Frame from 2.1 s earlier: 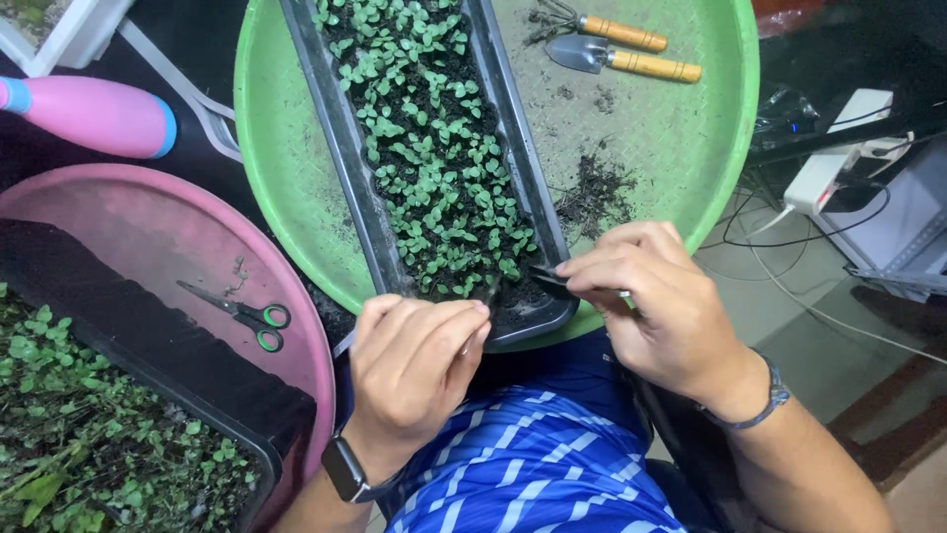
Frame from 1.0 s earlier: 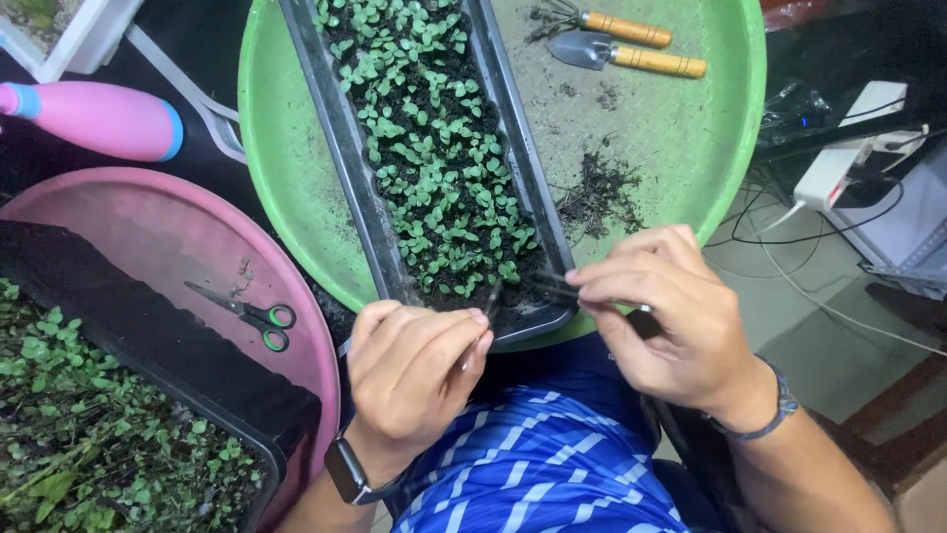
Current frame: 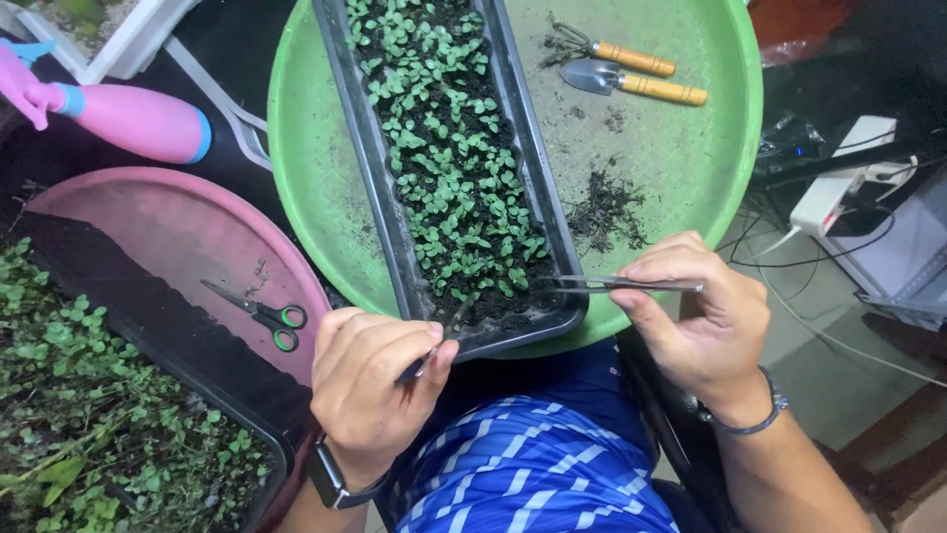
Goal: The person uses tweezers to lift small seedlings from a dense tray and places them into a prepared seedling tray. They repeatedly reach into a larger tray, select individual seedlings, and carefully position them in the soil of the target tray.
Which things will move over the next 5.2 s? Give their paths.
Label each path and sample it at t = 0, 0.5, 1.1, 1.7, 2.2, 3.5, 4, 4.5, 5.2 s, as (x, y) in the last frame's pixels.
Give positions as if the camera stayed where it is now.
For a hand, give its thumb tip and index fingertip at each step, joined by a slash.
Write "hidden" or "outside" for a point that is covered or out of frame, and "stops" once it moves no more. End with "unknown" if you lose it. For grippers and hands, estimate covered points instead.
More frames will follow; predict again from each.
long metal tweezers: (618, 284) (592, 272) (633, 271) (638, 293) (621, 302) (414, 324) (422, 331) (429, 338) (431, 341)
thin dark metal planting stick: (431, 348) (415, 344) (501, 311) (547, 290) hidden (553, 282) hidden hidden (554, 286)
left hand: (454, 344)/(437, 341) (435, 349)/(417, 343) (487, 325)/(499, 309) (540, 286)/(542, 280) (549, 277)/(555, 278) (429, 325)/(417, 315) (442, 324)/(427, 314) (448, 330)/(437, 319) (446, 333)/(436, 320)
right hand: (613, 293)/(634, 279) (599, 274)/(613, 263) (651, 265)/(669, 263) (640, 297)/(650, 290) (612, 303)/(621, 299) (562, 276)/(559, 282) (549, 268)/(554, 269) (539, 273)/(576, 282) (550, 298)/(568, 289)

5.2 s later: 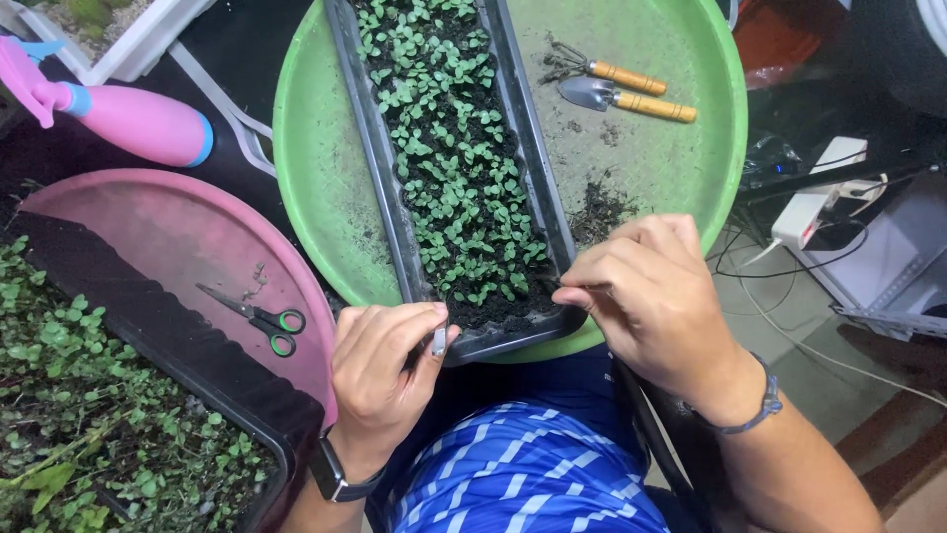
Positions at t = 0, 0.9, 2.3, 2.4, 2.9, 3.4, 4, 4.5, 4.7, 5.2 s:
long metal tweezers: (440, 338) (446, 339) (573, 208) (569, 205) (551, 181) (553, 166) stops
black and green scissors: (259, 317) (259, 317) (259, 317) (259, 317) (259, 317) (259, 317) (253, 308) (247, 300) (245, 297) (223, 310)
left hand: (454, 330)/(444, 317) (457, 329)/(450, 318) (455, 286)/(460, 272) (456, 285)/(462, 269) (453, 297)/(458, 286) outside/(244, 515) outside outside outside (64, 357)/(39, 324)
right hand: (556, 296)/(573, 288) (524, 285)/(548, 285) (577, 225)/(584, 218) (567, 221)/(571, 215) (560, 220)/(566, 185) (446, 488)/(445, 470) (290, 342)/(274, 335) (312, 309)/(310, 297) (280, 323)/(292, 313) (254, 342)/(260, 315)

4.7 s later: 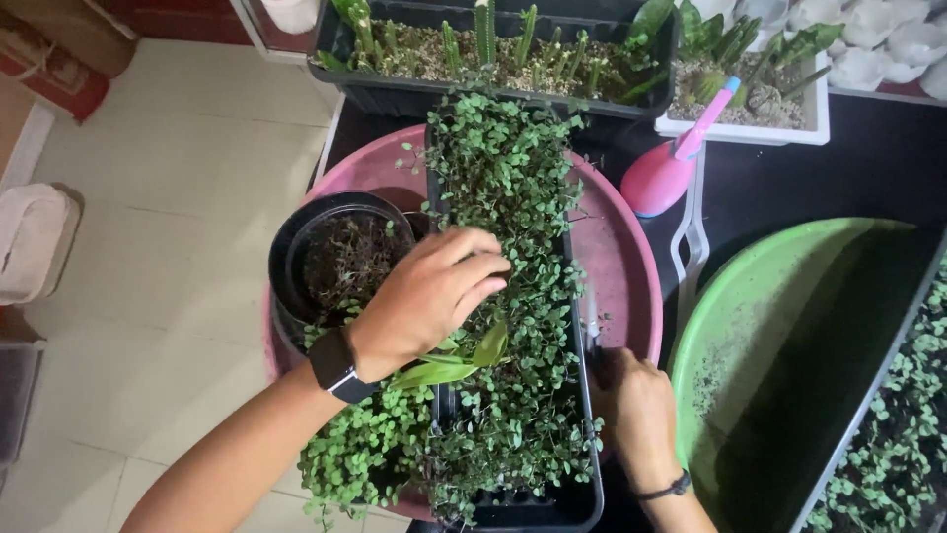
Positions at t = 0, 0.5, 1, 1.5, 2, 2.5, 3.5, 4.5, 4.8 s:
black and green scissors: (593, 333) (615, 350) (614, 355) (612, 354) (608, 352) (624, 359) (608, 333) (588, 306) (552, 289)
leafy plant cutting: hidden hidden hidden (487, 242) (480, 231) (466, 246) (513, 256) (430, 166) (421, 171)
left hand: (502, 291)/(507, 269) (518, 281)/(527, 246) (513, 248)/(503, 242) (486, 257)/(499, 241) (517, 233)/(511, 229) (504, 266)/(505, 254) (470, 235)/(457, 121) (458, 185)/(464, 190) (445, 186)/(448, 174)
right hand: (588, 370)/(603, 373) (603, 387)/(618, 371) (604, 392)/(617, 372) (605, 392)/(615, 373) (604, 391)/(614, 373) (615, 396)/(628, 369) (599, 378)/(618, 348) (581, 364)/(618, 320) (569, 343)/(581, 295)

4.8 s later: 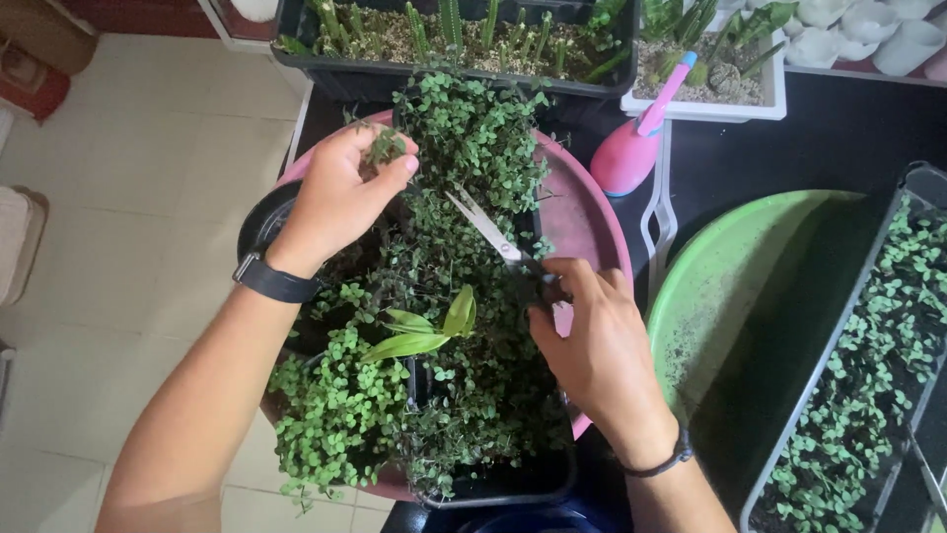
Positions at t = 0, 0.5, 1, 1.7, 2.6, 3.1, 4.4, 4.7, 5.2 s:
black and green scissors: (519, 262) (494, 247) (488, 237) (502, 242) (552, 347) stops
leafy plant cutting: (385, 148) (393, 152) (400, 154) (385, 146) (647, 494) outside (872, 513) (832, 497) (821, 474)
left hand: (410, 162)/(413, 151) (415, 166)/(423, 153) (422, 170)/(427, 156) (410, 162)/(418, 151) (653, 499)/(664, 494) outside (815, 491)/(817, 475) (765, 452)/(772, 433) (699, 386)/(719, 380)
right hand: (538, 314)/(548, 267) (511, 300)/(522, 247) (506, 287)/(517, 240) (527, 285)/(530, 245) (589, 381)/(593, 384) outside/(807, 527) outside outside/(855, 521) (860, 529)/(861, 517)

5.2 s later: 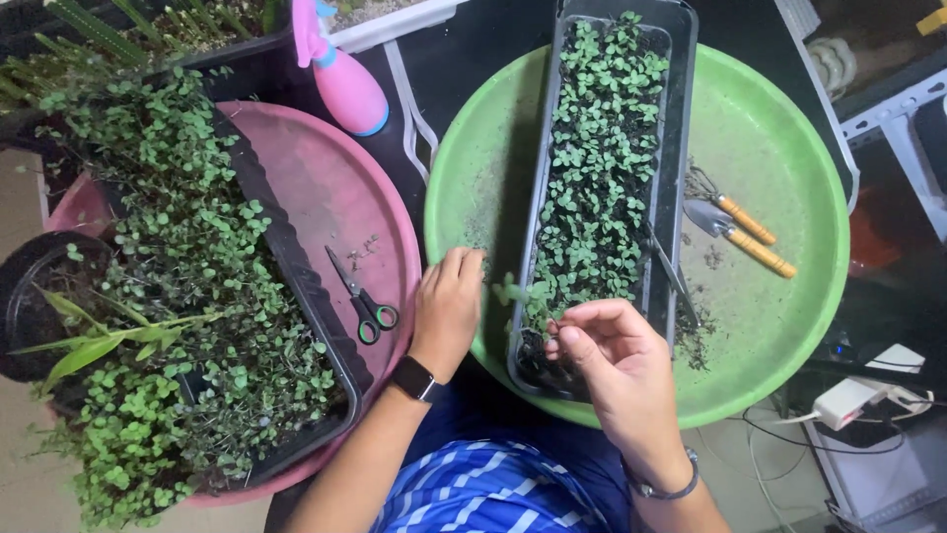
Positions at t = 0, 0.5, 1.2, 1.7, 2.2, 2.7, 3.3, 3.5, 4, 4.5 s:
thin dark metal planting stick: (654, 356) (654, 356) (654, 356) (654, 356) (654, 356) (654, 356) (677, 361) (698, 370) stops
leafy plant cutting: (527, 301) (516, 315) (470, 353) (491, 350) (523, 344) (539, 349) (556, 361) stops
left hand: (470, 273)/(483, 260) (536, 372)/(512, 322) (516, 357)/(502, 350) (523, 345)/(515, 349) (545, 337)/(539, 333) (565, 344)/(561, 343) (573, 347)/(574, 347) stops
right hand: (565, 331)/(567, 321) (546, 340)/(544, 335) (528, 367)/(524, 360) (567, 368)/(565, 343) (673, 326)/(714, 299) (658, 370)/(678, 350) (695, 367)/(688, 365) (737, 386)/(718, 381) (705, 369)/(692, 368) (710, 370)/(698, 367)

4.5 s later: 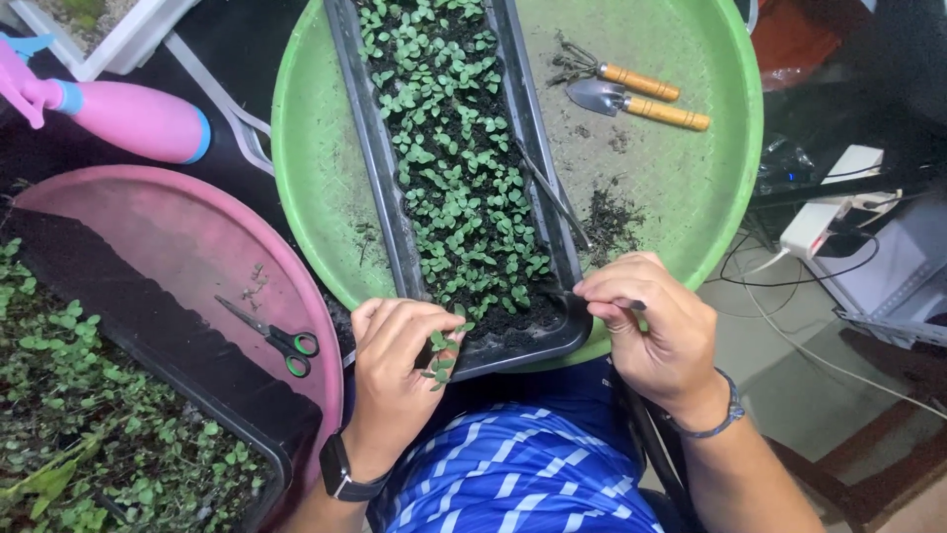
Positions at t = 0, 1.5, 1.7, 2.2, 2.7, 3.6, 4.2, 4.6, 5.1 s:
long metal tweezers: (553, 195) (553, 195) (553, 195) (553, 195) (553, 195) (553, 195) (558, 198) (625, 209) (638, 303)
thin dark metal planting stick: (595, 299) (543, 293) (541, 291) (542, 288) (542, 288) (578, 296) hidden hidden hidden
leafy plant cutting: (444, 352) (276, 302) (262, 305) (290, 276) hidden hidden hidden hidden (290, 296)
small green seedling: hidden hidden hidden hidden hidden hidden (308, 271) (323, 268) (445, 292)
left hand: (456, 326)/(460, 326) (286, 281)/(283, 281) (276, 282)/(275, 284) (308, 268)/(262, 255) (333, 258)/(326, 255) (360, 243)/(364, 259) (328, 254)/(321, 253) (343, 268)/(347, 253) (456, 300)/(449, 311)
right hand: (596, 306)/(589, 302) (533, 301)/(530, 291) (536, 297)/(533, 297) (537, 296)/(535, 293) (537, 296)/(536, 294) (575, 302)/(575, 289) (558, 221)/(567, 195) (631, 214)/(626, 205) (665, 321)/(666, 301)

